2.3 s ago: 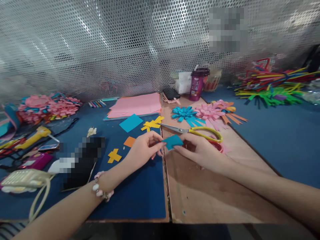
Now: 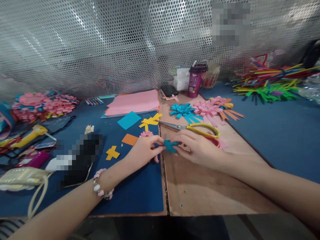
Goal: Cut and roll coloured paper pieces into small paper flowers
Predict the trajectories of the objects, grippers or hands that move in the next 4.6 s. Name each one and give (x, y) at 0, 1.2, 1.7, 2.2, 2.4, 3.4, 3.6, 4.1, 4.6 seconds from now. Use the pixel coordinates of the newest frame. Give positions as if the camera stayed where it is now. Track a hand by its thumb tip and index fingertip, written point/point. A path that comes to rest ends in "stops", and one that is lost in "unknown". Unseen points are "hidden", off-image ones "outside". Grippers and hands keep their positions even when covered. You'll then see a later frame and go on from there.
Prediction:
small blue paper squares: (170, 145) (171, 144) (170, 142) (170, 144) (170, 146) (170, 146) (171, 146) (171, 141) (178, 130)
left hand: (166, 148)/(168, 148) (167, 146)/(166, 147) (168, 145)/(170, 147) (168, 147)/(173, 148) (169, 149)/(173, 151) (169, 149)/(173, 150) (170, 151)/(173, 151) (134, 125)/(129, 114) (130, 125)/(128, 121)
right hand: (177, 147)/(171, 143) (174, 147)/(175, 147) (174, 144)/(176, 145) (175, 145)/(176, 147) (174, 145)/(175, 148) (175, 145)/(176, 148) (174, 146)/(173, 147) (175, 142)/(173, 139) (180, 127)/(184, 134)

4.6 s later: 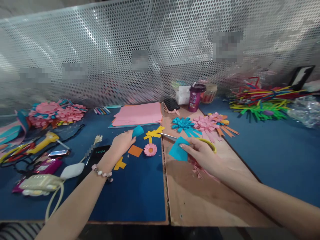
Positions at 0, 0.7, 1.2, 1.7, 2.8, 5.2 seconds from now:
small blue paper squares: (179, 150) (178, 170) stops
larger blue paper rectangle: (138, 131) (137, 130) (168, 155) (177, 168) (172, 158) (157, 143)
left hand: (135, 137)/(133, 132) (135, 136)/(133, 131) (165, 153)/(169, 151) (173, 162)/(184, 172) (168, 154)/(174, 160) (161, 148)/(165, 159)
right hand: (181, 144)/(184, 149) (182, 153)/(178, 150) (183, 150)/(178, 135) (181, 154)/(174, 145) (181, 154)/(179, 148) unknown

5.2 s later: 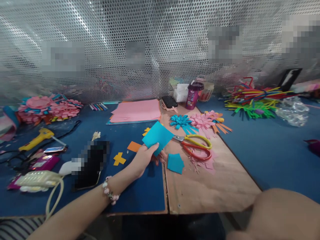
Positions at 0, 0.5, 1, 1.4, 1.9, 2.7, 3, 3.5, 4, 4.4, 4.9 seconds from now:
small blue paper squares: (175, 163) (175, 163) (176, 165) (167, 145) (152, 140) (128, 131) stops
larger blue paper rectangle: (158, 138) (132, 118) (135, 124) (123, 115) (126, 122) (139, 132) (139, 132) (140, 134) (141, 137) (142, 137) (144, 134)
left hand: (161, 143)/(165, 154) (139, 124)/(140, 127) (136, 131)/(140, 131) (125, 123)/(127, 122) (125, 127)/(123, 131) (143, 123)/(155, 129) (147, 125)/(156, 128) (144, 127)/(155, 127) (146, 128)/(156, 129) (146, 129)/(155, 129) (143, 125)/(151, 128)

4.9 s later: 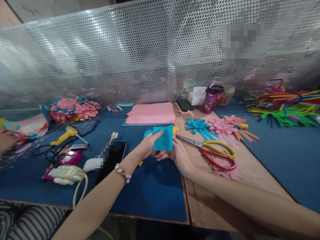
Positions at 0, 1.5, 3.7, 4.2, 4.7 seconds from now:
larger blue paper rectangle: (163, 138) (158, 132) (151, 129) (159, 129) (154, 124)
scissors with red and yellow handles: (203, 145) (203, 145) (202, 132) (197, 136) (195, 142)
left hand: (162, 129)/(169, 132) (160, 130)/(159, 131) (152, 127)/(155, 130) (159, 129)/(162, 130) (156, 126)/(157, 127)
right hand: (170, 139)/(164, 140) (208, 150)/(212, 147) (203, 148)/(205, 151) (203, 151)/(196, 156) (199, 158)/(197, 155)

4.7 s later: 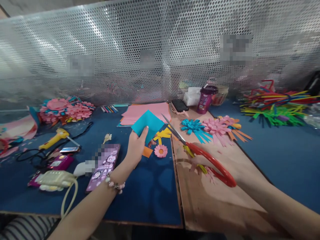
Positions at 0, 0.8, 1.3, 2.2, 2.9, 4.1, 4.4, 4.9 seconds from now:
larger blue paper rectangle: (147, 126) (156, 131) stops
left hand: (150, 128)/(151, 128) (158, 132)/(159, 137) (159, 132)/(161, 136) (157, 132)/(161, 135) (158, 133)/(160, 138) (158, 132)/(162, 137) (158, 132)/(161, 136) (159, 133)/(161, 134)
right hand: (191, 160)/(190, 157) (192, 163)/(189, 161) (191, 165)/(188, 160) (193, 167)/(187, 157) (193, 166)/(189, 160) (192, 164)/(191, 160) (191, 161)/(194, 161) (179, 158)/(195, 164)

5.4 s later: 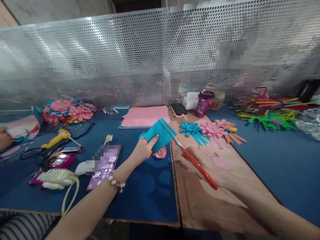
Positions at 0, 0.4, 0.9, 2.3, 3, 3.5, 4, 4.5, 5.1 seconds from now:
larger blue paper rectangle: (159, 134) (160, 135) (154, 133) (153, 130) (154, 129) (154, 130) (153, 131) (156, 132) (157, 133)
scissors with red and yellow handles: (183, 149) (183, 149) (185, 140) (182, 147) stops
right hand: (180, 160)/(193, 162) (180, 154)/(187, 160) (183, 148)/(184, 153) (184, 152)/(192, 160) (184, 152)/(191, 159) (184, 152)/(191, 158) (183, 153)/(191, 159) (179, 154)/(184, 158) (178, 157)/(185, 157)

